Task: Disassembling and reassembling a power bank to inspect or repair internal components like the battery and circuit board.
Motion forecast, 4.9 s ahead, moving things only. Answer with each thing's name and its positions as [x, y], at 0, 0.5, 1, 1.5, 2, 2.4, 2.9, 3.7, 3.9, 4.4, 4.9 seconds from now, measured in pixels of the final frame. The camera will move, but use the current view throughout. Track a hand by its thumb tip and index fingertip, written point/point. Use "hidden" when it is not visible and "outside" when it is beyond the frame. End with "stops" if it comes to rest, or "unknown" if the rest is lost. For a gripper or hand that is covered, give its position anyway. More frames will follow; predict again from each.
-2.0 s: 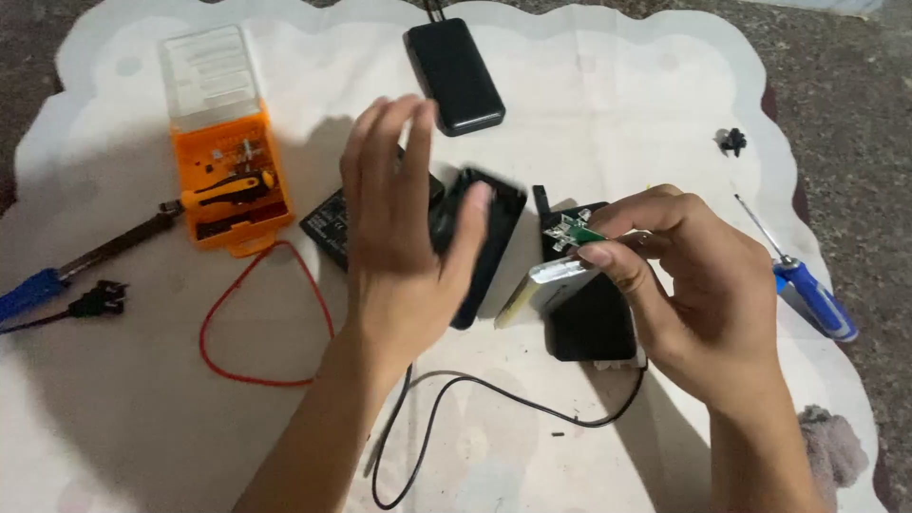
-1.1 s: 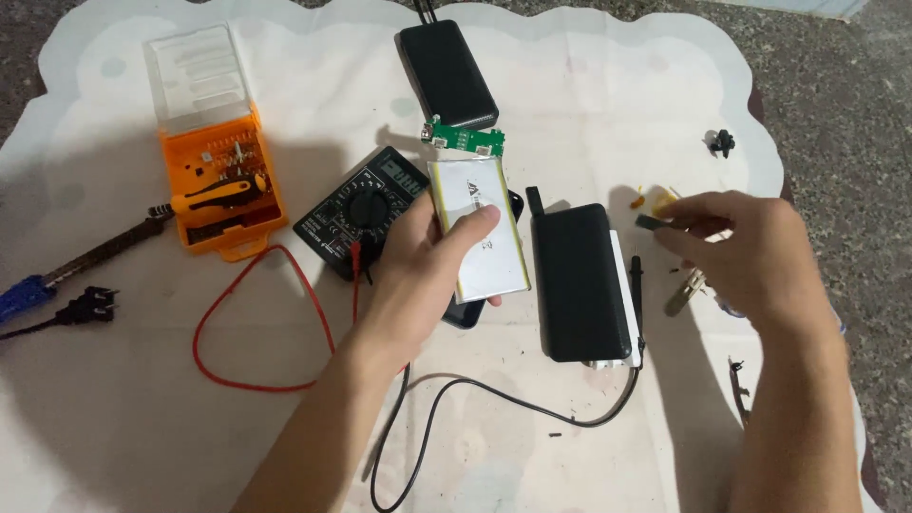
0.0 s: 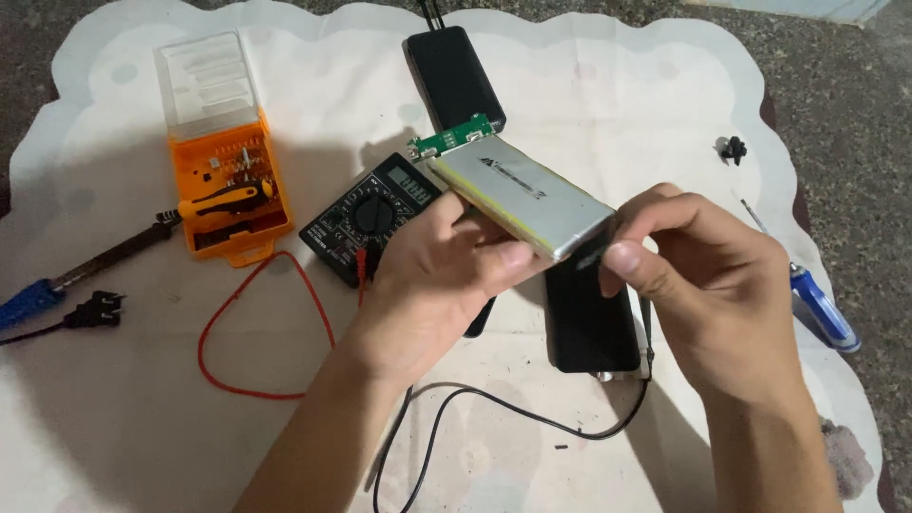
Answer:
silver battery with green circuit board: [516, 191] [507, 181] [502, 177] [506, 183] [530, 202] [587, 228] [521, 331] [514, 352] [513, 354] [480, 337] [477, 291]
small teal and black adhesive strip: [591, 258] [558, 281] [552, 273] [556, 270] [574, 271] [665, 241] [629, 323] [532, 369] [532, 371] [519, 361] [513, 297]
left hand: [522, 258]/[540, 197] [531, 250]/[521, 198] [530, 246]/[520, 194] [532, 249]/[522, 202] [528, 258]/[540, 215] [537, 241]/[495, 282] [466, 335]/[460, 305] [509, 412]/[509, 331] [523, 423]/[509, 331] [488, 324]/[473, 327] [468, 255]/[448, 291]
right hand: [609, 253]/[617, 252] [579, 286]/[583, 276] [570, 284]/[585, 278] [573, 277]/[590, 269] [591, 261]/[603, 256] [682, 239]/[675, 248] [641, 297]/[640, 337] [553, 354]/[578, 379] [548, 354]/[571, 375] [542, 362]/[543, 355] [529, 329]/[524, 296]

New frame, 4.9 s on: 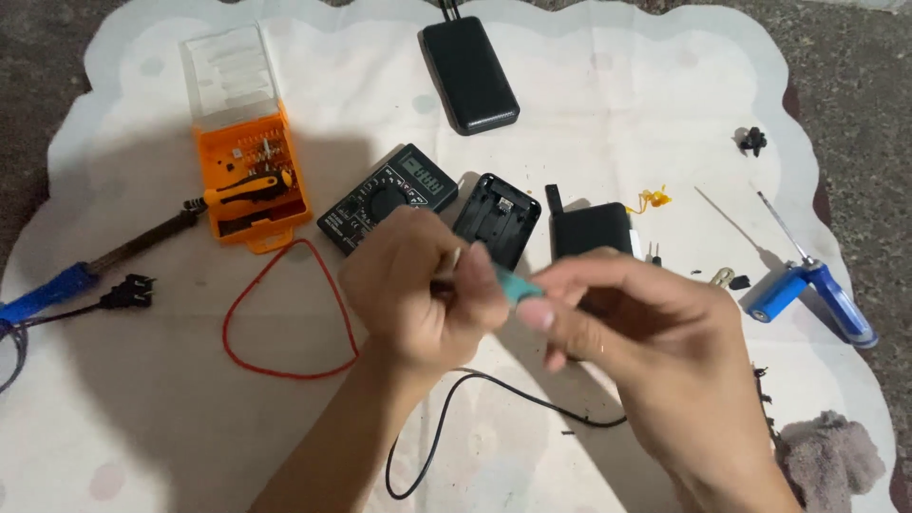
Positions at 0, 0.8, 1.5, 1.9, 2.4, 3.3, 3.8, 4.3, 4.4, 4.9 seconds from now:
silver battery with green circuit board: [482, 281] [506, 138] [529, 166] [529, 171] [541, 174] [560, 209] [537, 204] [518, 210] [517, 214] [538, 234]
small teal and black adhesive strip: [516, 288] [502, 123] [540, 148] [541, 155] [551, 139] [569, 118] hidden hidden hidden hidden
left hand: [472, 246]/[453, 281] [535, 114]/[526, 130] [487, 135]/[528, 156] [498, 139]/[531, 162] [517, 129]/[537, 134] [544, 141]/[536, 139] [492, 130]/[496, 120] [490, 138]/[516, 172] [486, 137]/[521, 158] [515, 151]/[539, 176]
right hand: [532, 318]/[528, 287] [558, 112]/[561, 92] [599, 139]/[570, 109] [591, 144]/[566, 117] [582, 148]/[576, 135] [610, 128]/[618, 129] [584, 144]/[571, 92] [505, 277]/[516, 106] [507, 260]/[513, 115] [549, 168]/[547, 140]

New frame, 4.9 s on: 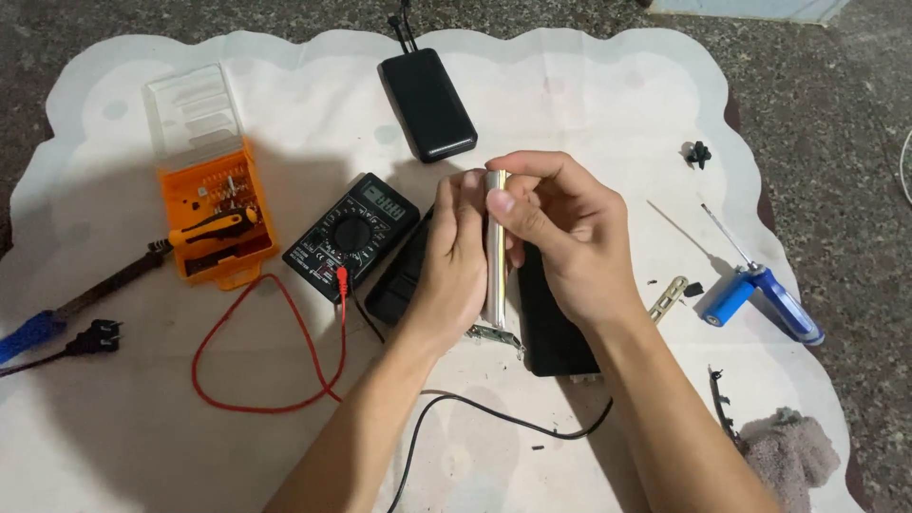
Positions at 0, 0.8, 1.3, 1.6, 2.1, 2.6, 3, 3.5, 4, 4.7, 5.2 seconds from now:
silver battery with green circuit board: [496, 256] [508, 266] [547, 188] [519, 202] [510, 238] [520, 235] [486, 182] [538, 234] [527, 218] [503, 238] [497, 235]
left hand: [470, 180]/[496, 200] [486, 197]/[508, 214] [510, 187]/[489, 121] [538, 242]/[494, 111] [491, 189]/[496, 154] [467, 160]/[467, 165] [400, 172]/[436, 174] [529, 207]/[525, 171] [518, 204]/[516, 166] [484, 187]/[480, 185] [476, 186]/[470, 187]
right hand: [498, 196]/[496, 170] [508, 178]/[505, 187] [573, 146]/[547, 161] [534, 164]/[518, 207] [515, 180]/[503, 249] [483, 238]/[464, 260] [610, 128]/[526, 146] [569, 175]/[538, 157] [571, 164]/[569, 156] [538, 184]/[529, 173] [505, 205]/[491, 195]

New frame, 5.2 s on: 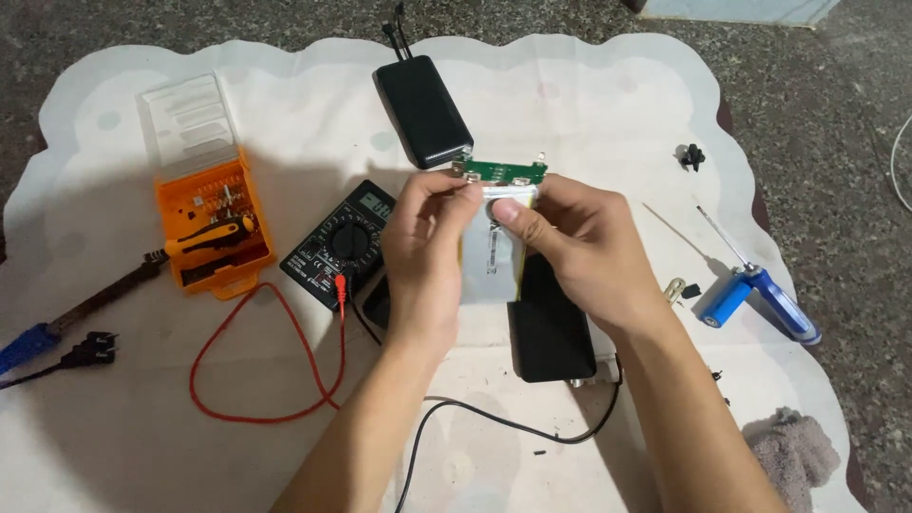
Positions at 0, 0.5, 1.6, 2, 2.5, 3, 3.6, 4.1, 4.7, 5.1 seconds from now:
silver battery with green circuit board: [494, 239] [511, 244] [518, 246] [515, 249] [513, 260] [516, 253] [559, 198] [550, 209] [536, 216] [538, 215]
open black power bank shell: [376, 302] [376, 302] [376, 302] [376, 302] [376, 302] [376, 302] [440, 270] [473, 248] [484, 208] [488, 204]
left hand: [473, 191]/[467, 191] [467, 173]/[472, 164] [483, 201]/[475, 171] [476, 199]/[473, 167] [476, 208]/[470, 161] [465, 194]/[474, 165] [424, 236]/[409, 228] [457, 213]/[452, 223] [476, 189]/[478, 168] [477, 188]/[472, 150]
right hand: [502, 209]/[488, 199] [514, 213]/[507, 215] [512, 201]/[528, 117] [505, 209]/[509, 123] [506, 219]/[485, 187] [514, 211]/[496, 175] [589, 153]/[597, 118] [572, 161]/[574, 125] [556, 170]/[555, 132] [554, 170]/[556, 127]

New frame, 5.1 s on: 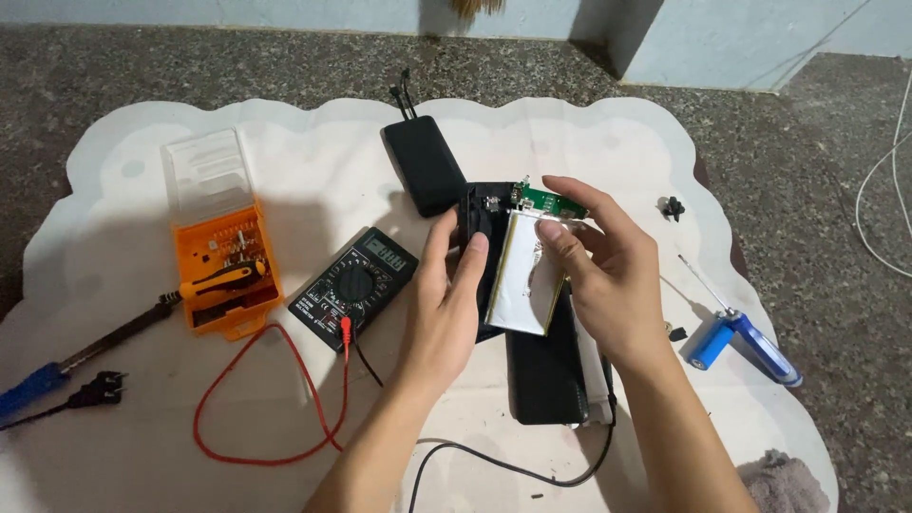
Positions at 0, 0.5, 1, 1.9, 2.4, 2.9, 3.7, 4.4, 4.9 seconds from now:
silver battery with green circuit board: [530, 264] [503, 275] [504, 282] [510, 282] [503, 279] [501, 289] [489, 292] stops
open black power bank shell: [486, 256] [491, 268] [501, 271] [512, 273] [508, 268] [504, 278] [489, 283] stops
left hand: [475, 239]/[470, 204] [469, 234]/[485, 212] [491, 242]/[499, 206] [508, 259]/[514, 222] [499, 259]/[508, 223] [512, 261]/[502, 216] [473, 225]/[487, 210] [460, 225]/[467, 213] [460, 244]/[464, 219]
right hand: [544, 224]/[545, 185] [508, 237]/[524, 188] [507, 242]/[529, 195] [552, 222]/[554, 191] [548, 226]/[553, 187] [525, 229]/[530, 194] [527, 229]/[524, 202] [511, 237]/[514, 208] [515, 245]/[519, 210]

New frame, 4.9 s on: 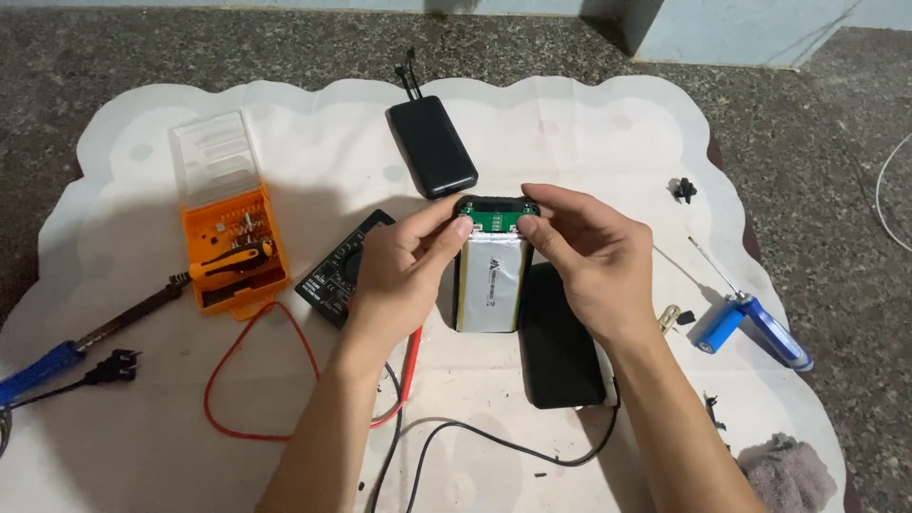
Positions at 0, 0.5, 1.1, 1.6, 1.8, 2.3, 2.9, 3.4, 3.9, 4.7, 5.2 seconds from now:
silver battery with green circuit board: [492, 276] [492, 272] [511, 248] [508, 248] [495, 257] [484, 277] [479, 279] [474, 275] [477, 269] [482, 259] [474, 265]
open black power bank shell: [490, 265] [491, 260] [515, 237] [512, 236] [509, 235] [484, 265] [477, 269] [470, 266] [473, 261] stops
black multimeter probe: [615, 356] [615, 356] [615, 356] [615, 356] [615, 356] [615, 356] [615, 356] [615, 356] [591, 219] [575, 234] [585, 234]
left hand: [465, 223]/[469, 198] [468, 218]/[475, 194] [489, 252]/[504, 214] [484, 246]/[499, 213] [477, 243]/[487, 208] [483, 202]/[497, 208] [475, 213]/[476, 253] [463, 214]/[444, 259] [468, 212]/[459, 249] [480, 222]/[453, 257] [465, 212]/[449, 253]
right hand: [520, 224]/[525, 188] [516, 227]/[517, 191] [526, 253]/[527, 220] [522, 256]/[521, 220] [521, 251]/[524, 212] [513, 220]/[533, 189] [524, 236]/[529, 204] [600, 289]/[627, 321] [591, 220]/[564, 214] [541, 228]/[538, 218] [553, 228]/[551, 216]

